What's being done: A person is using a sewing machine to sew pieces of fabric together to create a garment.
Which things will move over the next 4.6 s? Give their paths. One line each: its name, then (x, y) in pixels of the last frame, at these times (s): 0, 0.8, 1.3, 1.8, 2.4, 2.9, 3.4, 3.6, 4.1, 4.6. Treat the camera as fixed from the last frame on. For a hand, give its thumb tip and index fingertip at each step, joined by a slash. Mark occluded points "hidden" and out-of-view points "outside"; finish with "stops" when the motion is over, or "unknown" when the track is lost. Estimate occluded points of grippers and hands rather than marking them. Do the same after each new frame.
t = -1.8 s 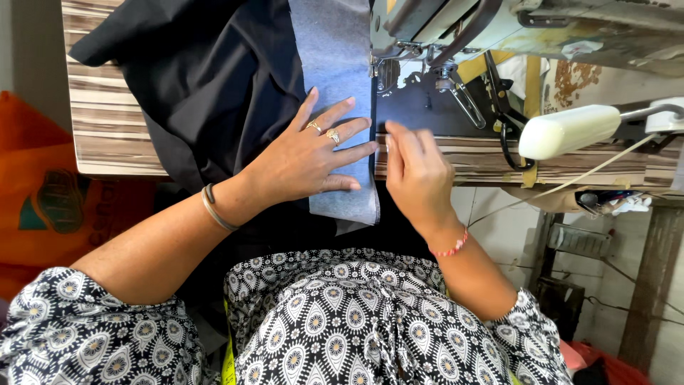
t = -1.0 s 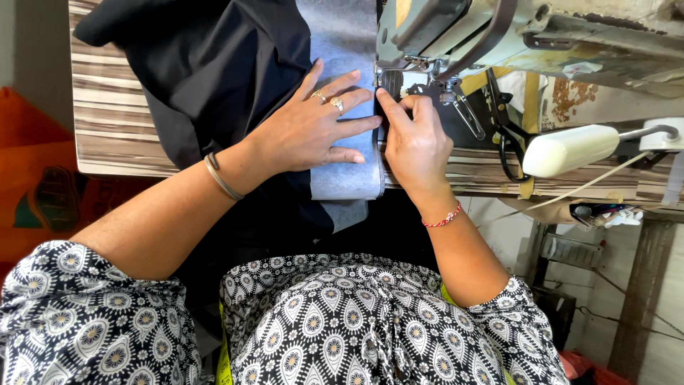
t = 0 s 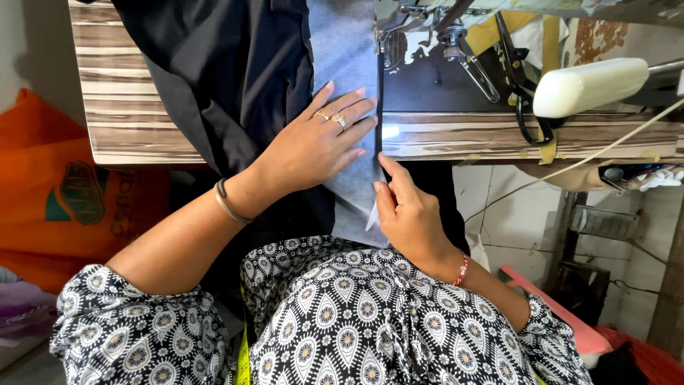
black garment fabric with pale interfacing strip: (273, 96) (270, 85) (271, 80) (271, 77) (272, 85) (271, 85) (267, 84) (265, 83) (269, 76) (272, 71)
left hand: (367, 151)/(377, 119) (368, 172)/(379, 131) (366, 149)/(379, 107) (363, 121)/(379, 82) (374, 161)/(373, 127) (377, 157)/(382, 117) (373, 170)/(385, 122) (371, 172)/(381, 123) (369, 149)/(376, 99) (365, 128)/(377, 75)
right hand: (380, 184)/(380, 158) (400, 102)/(389, 88) (402, 83)/(383, 65) (401, 85)/(386, 62) (381, 166)/(388, 144) (380, 168)/(382, 150) (379, 168)/(381, 155) (390, 117)/(387, 108) (403, 85)/(382, 63) (377, 141)/(389, 122)

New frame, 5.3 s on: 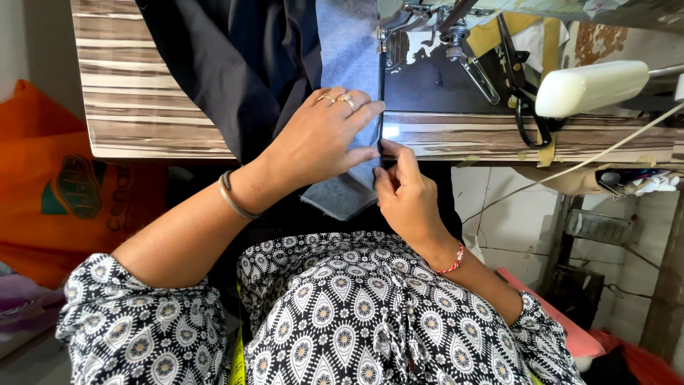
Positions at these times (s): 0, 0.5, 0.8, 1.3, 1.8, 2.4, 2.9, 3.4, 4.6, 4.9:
black garment fabric with pale interfacing strip: (278, 86) (283, 76) (275, 71) (274, 71) (270, 63) (272, 56) (271, 54) (265, 78) (257, 80) (254, 76)
left hand: (378, 150)/(377, 112) (368, 273)/(349, 254) (378, 137)/(374, 108) (374, 167)/(380, 123) (369, 169)/(375, 124) (369, 135)/(378, 89) (360, 140)/(361, 92) (335, 193)/(323, 203) (379, 160)/(385, 122) (376, 167)/(384, 127)
right hand: (382, 170)/(384, 144) (382, 167)/(384, 140) (381, 167)/(383, 144) (379, 171)/(379, 150) (400, 80)/(384, 65) (403, 83)/(385, 60) (396, 104)/(394, 85) (375, 168)/(386, 138) (387, 174)/(382, 152) (383, 169)/(381, 154)

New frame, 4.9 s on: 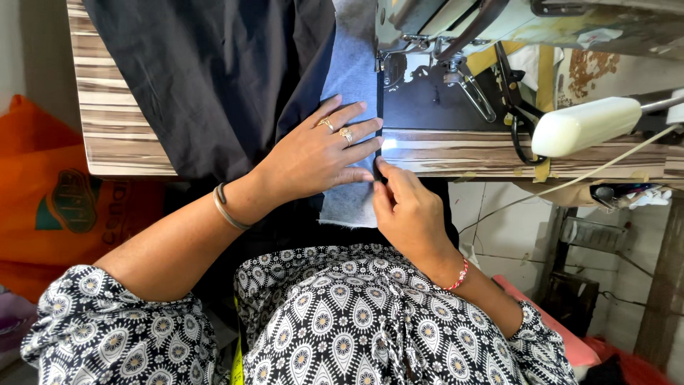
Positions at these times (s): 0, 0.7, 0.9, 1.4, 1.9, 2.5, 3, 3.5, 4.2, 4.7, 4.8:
black garment fabric with pale interfacing strip: (256, 91) (254, 84) (254, 86) (254, 85) (265, 97) (264, 98) (250, 86) (249, 79) (253, 76) stops
left hand: (374, 179)/(381, 140) (372, 161)/(375, 121) (370, 151)/(375, 112) (368, 128)/(380, 89) (362, 166)/(376, 155) (372, 179)/(384, 151) (367, 186)/(376, 162) (362, 156)/(373, 138) (355, 132)/(372, 114) (362, 139)/(370, 128) (363, 140)/(370, 129)
right hand: (380, 180)/(379, 167) (397, 95)/(381, 81) (399, 96)/(382, 79) (384, 134)/(394, 122) (384, 170)/(392, 158) (381, 174)/(383, 168) (403, 109)/(389, 98) (402, 94)/(382, 81) (410, 118)/(383, 112) (400, 130)/(379, 129) (401, 128)/(381, 126)

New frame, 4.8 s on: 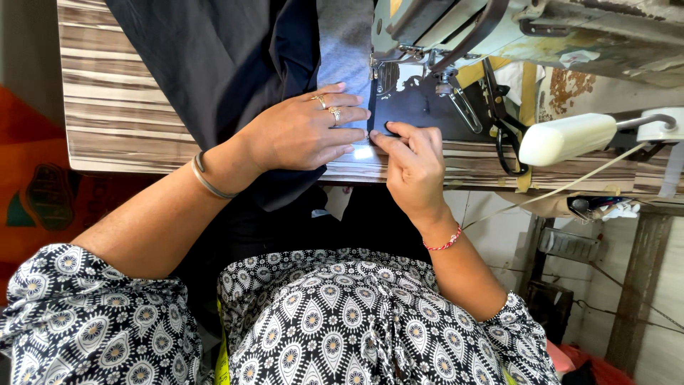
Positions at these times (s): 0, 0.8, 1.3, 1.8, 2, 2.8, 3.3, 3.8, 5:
black garment fabric with pale interfacing strip: (251, 75) (255, 55) (256, 45) (256, 42) (253, 38) (245, 19) outside outside outside
left hand: (356, 146)/(364, 136) (354, 117)/(362, 111) (356, 92)/(367, 89) (348, 75)/(364, 80) (347, 76)/(366, 80) (357, 81)/(381, 48) (360, 81)/(375, 54) (359, 83)/(357, 61) (353, 71)/(339, 60)
right hand: (395, 136)/(375, 134) (405, 118)/(380, 104) (402, 117)/(381, 87) (402, 117)/(383, 89) (446, 128)/(437, 110) (568, 167)/(618, 141) (561, 166)/(596, 140) (639, 144)/(651, 137) (659, 154)/(676, 151)

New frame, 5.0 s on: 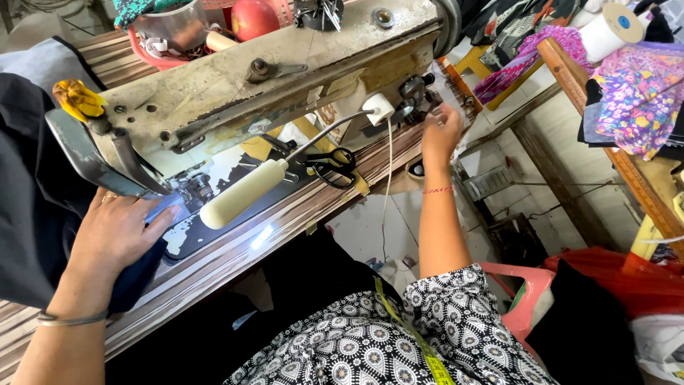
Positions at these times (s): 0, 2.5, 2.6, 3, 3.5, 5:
black garment fabric with pale interfacing strip: (45, 192) outside outside outside (2, 349) outside
metal thread snips: (256, 164) (256, 164) (256, 164) (246, 184) (191, 279) (212, 207)
left hand: (173, 211)/(163, 208) (82, 209)/(61, 179) (88, 218)/(62, 189) (170, 317)/(158, 308) (173, 319)/(159, 316) outside

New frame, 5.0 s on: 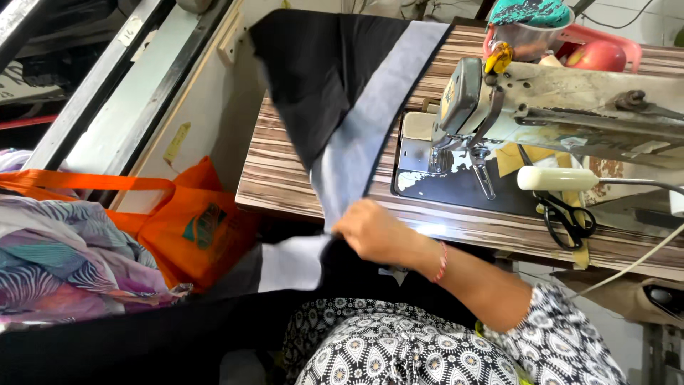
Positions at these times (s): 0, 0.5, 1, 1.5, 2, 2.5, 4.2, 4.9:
black garment fabric with pale interfacing strip: (337, 118) (327, 163) (354, 169) (330, 192) (336, 190) (335, 184) (319, 181) (348, 182)
left hand: outside/(240, 384) (364, 94)/(360, 69) (404, 44)/(406, 6) (351, 114)/(333, 89) (320, 76)/(316, 49) (305, 65)/(296, 57) (281, 34)/(277, 25) (368, 76)/(362, 65)
right hand: (341, 232)/(340, 235) (427, 316)/(422, 325) (401, 290)/(423, 303) (415, 290)/(431, 300) (406, 309)/(416, 313) (396, 236)/(402, 225) (384, 226)/(383, 234) (399, 243)/(397, 249)

